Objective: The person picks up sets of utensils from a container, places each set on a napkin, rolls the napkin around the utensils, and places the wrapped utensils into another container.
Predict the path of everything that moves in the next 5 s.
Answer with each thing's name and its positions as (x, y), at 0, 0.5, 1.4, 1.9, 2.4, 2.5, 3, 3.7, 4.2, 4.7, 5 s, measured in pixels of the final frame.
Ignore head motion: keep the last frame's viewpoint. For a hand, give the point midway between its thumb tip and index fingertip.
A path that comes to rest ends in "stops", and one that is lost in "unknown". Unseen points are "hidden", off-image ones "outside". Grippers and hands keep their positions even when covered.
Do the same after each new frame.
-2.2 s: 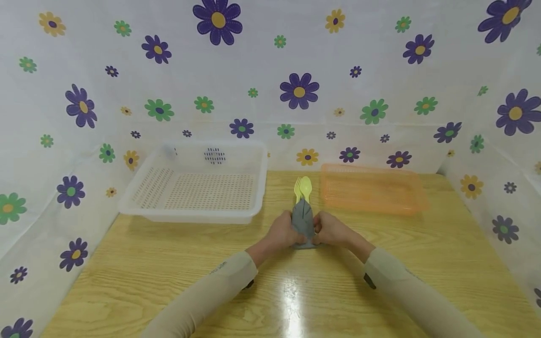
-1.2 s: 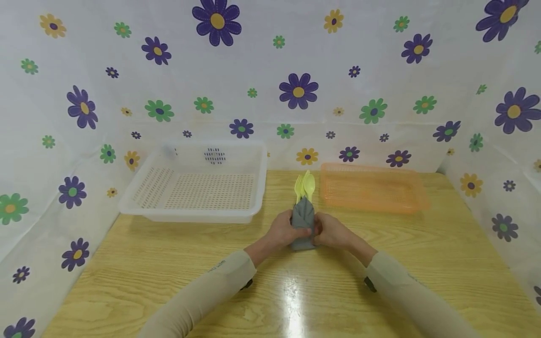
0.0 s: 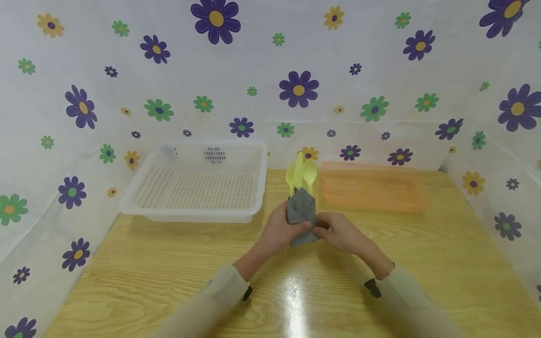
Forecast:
gray napkin bundle with yellow utensils: (302, 203) (306, 199) (291, 192) (285, 190) (283, 189) (284, 189) (284, 189) (327, 217) (329, 220) (331, 222) (325, 215)
left hand: (297, 210) (303, 211) (292, 198) (289, 196) (287, 194) (288, 194) (288, 196) (320, 229) (323, 232) (326, 234) (320, 228)
right hand: (303, 228) (311, 227) (310, 215) (300, 210) (302, 207) (304, 205) (302, 212) (312, 207) (312, 205) (316, 207) (309, 206)

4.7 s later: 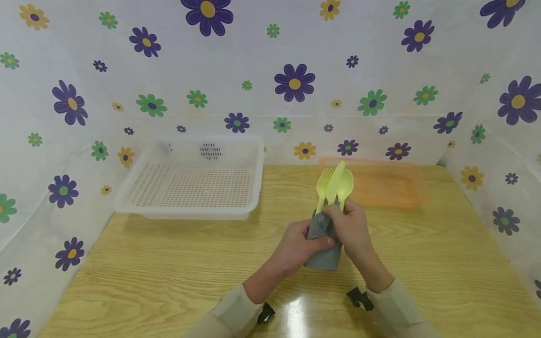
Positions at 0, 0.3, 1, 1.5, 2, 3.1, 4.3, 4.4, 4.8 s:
gray napkin bundle with yellow utensils: (327, 219) (322, 212) (323, 214) (320, 211) (315, 207) (283, 186) (282, 186) (282, 186) (273, 183)
left hand: (322, 231) (317, 225) (317, 227) (314, 225) (308, 221) (282, 199) (282, 199) (281, 199) (272, 195)
right hand: (313, 203) (305, 203) (308, 201) (309, 201) (315, 198) (292, 218) (296, 222) (295, 222) (284, 219)

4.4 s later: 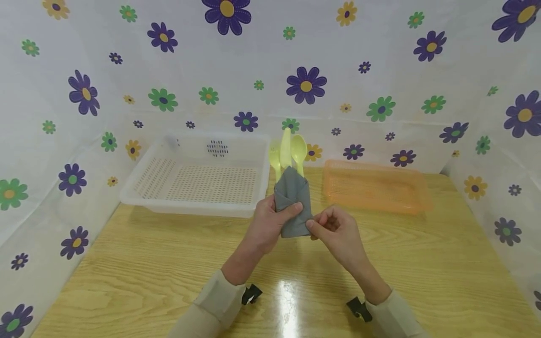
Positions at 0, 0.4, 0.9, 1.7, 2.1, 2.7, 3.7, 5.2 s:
gray napkin bundle with yellow utensils: (291, 186) (282, 182) (243, 157) (248, 172) (246, 176) (247, 181) (248, 184) hidden
left hand: (290, 198) (281, 194) (243, 169) (243, 180) (241, 186) (238, 190) (234, 193) unknown
right hand: (302, 222) (292, 218) (265, 196) (253, 191) stops

